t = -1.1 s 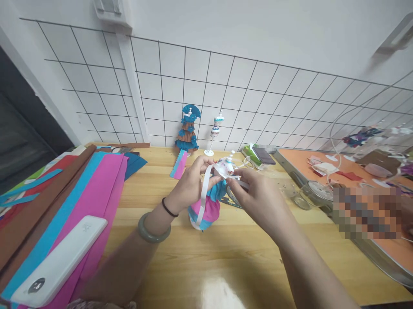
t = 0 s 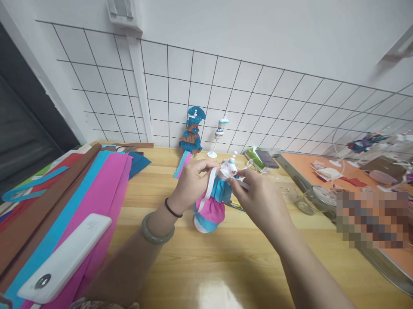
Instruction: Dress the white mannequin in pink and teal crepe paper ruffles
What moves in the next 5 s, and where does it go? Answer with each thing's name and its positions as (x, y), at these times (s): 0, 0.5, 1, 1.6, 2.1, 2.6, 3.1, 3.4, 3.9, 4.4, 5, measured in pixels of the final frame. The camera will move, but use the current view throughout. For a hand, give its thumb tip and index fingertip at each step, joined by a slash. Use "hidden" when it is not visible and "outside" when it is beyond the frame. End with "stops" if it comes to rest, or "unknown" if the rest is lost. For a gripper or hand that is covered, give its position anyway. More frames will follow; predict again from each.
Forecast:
white mannequin in pink and teal ruffles: (216, 194) (220, 193) (227, 192) (206, 182) (202, 177) (207, 172) (208, 171) (205, 171) (209, 178) (212, 182) (212, 185)
roll of white tape: hidden hidden hidden (242, 221) (231, 225) (224, 213) (219, 207) (220, 204) (225, 214) (220, 213) (220, 215)
small thread snips: hidden hidden hidden hidden hidden (245, 207) (238, 205) (247, 198) (245, 198) (242, 198) (244, 203)
left hand: (219, 169)/(222, 169) (228, 188)/(232, 181) (234, 186)/(235, 183) (235, 189)/(240, 186) (229, 187)/(239, 183) (225, 184)/(231, 185) (225, 180)/(229, 178) (226, 181)/(230, 175) (232, 189)/(239, 179) (234, 191)/(241, 181) (236, 195)/(243, 182)
right hand: (234, 180)/(234, 176) (241, 182)/(241, 179) (247, 198)/(238, 186) (243, 211)/(247, 192) (243, 215)/(231, 209) (242, 229)/(238, 207) (240, 211)/(232, 205) (254, 204)/(247, 206) (251, 203)/(249, 211) (247, 202)/(251, 215) (251, 205)/(260, 224)

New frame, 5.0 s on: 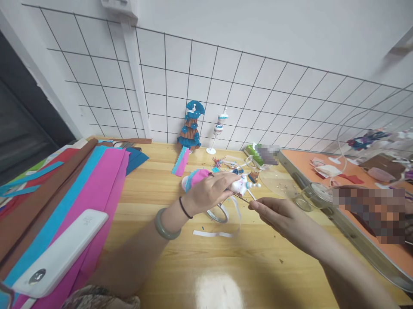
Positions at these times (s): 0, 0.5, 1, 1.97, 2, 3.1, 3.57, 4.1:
white mannequin in pink and teal ruffles: (210, 181) (211, 182) (211, 181) (209, 182) (209, 182) (210, 178) (203, 159) (202, 156)
roll of white tape: (217, 211) (218, 214) (221, 219) (217, 213) (217, 214) (214, 211) (244, 223) (256, 234)
small thread snips: (243, 200) (241, 199) (243, 198) (240, 200) (240, 201) hidden (248, 213) (248, 213)
left hand: (235, 192)/(242, 178) (235, 193)/(243, 179) (237, 193)/(245, 180) (235, 191)/(243, 176) (234, 191)/(242, 176) (229, 183)/(234, 167) (210, 164)/(212, 147) (208, 161)/(207, 142)
right hand: (249, 202)/(258, 220) (247, 200)/(260, 220) (245, 199)/(256, 217) (248, 206)/(251, 220) (249, 207)/(250, 220) (217, 201)/(214, 215) (238, 225)/(236, 230) (257, 247)/(258, 249)

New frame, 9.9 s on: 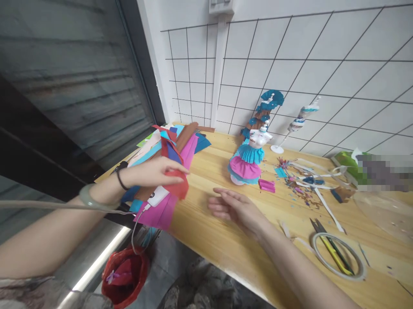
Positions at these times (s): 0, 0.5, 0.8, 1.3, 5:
red crepe paper: (173, 170) (184, 174) (193, 202) (211, 204) hidden
dark blue paper strip: (173, 154) (189, 181) (191, 209) (232, 226) (168, 164)
brown crepe paper: (181, 142) (176, 151) (176, 151) (176, 151) (154, 147)
folded narrow teal paper strip: (165, 132) (202, 158) stops
left hand: (181, 180)/(188, 174) (191, 218)/(204, 209) (172, 171)/(178, 162) (167, 161)/(178, 156) (168, 158)/(168, 149)
right hand: (220, 193)/(215, 191) (197, 197)/(193, 190) (206, 218)/(192, 206) (250, 230)/(242, 214) unknown

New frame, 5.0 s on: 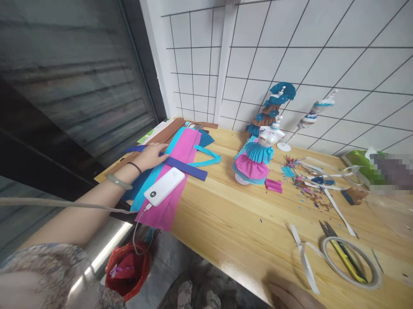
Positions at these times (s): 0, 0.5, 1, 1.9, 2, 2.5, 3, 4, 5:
pink crepe paper sheet: (176, 176) (173, 173) (173, 167) (172, 176) stops
brown crepe paper: (155, 144) (149, 149) (149, 149) (149, 149) (149, 149) (149, 149) (148, 150) (155, 145) (154, 145)
left hand: (169, 156)/(169, 146) (190, 157)/(187, 144) (179, 150)/(178, 145) (112, 218)/(117, 230) (130, 229)/(136, 238) (142, 225)/(143, 232) (128, 179)/(114, 166) (145, 185)/(129, 165) (166, 194)/(164, 172)

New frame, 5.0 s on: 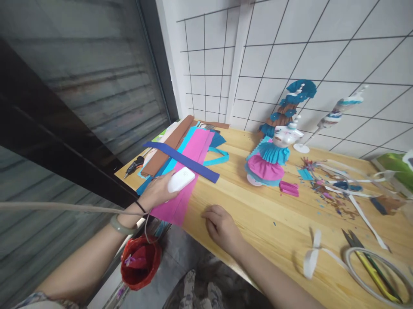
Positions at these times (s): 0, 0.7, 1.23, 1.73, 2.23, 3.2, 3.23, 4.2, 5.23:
white power bank: (178, 181) (113, 187) (129, 184) (129, 176) (129, 174) (132, 176) stops
left hand: (178, 191)/(177, 170) (118, 193)/(98, 183) (134, 188)/(113, 180) (136, 180)/(117, 173) (141, 177)/(120, 170) (117, 217)/(126, 214) (125, 226)/(134, 224) unknown

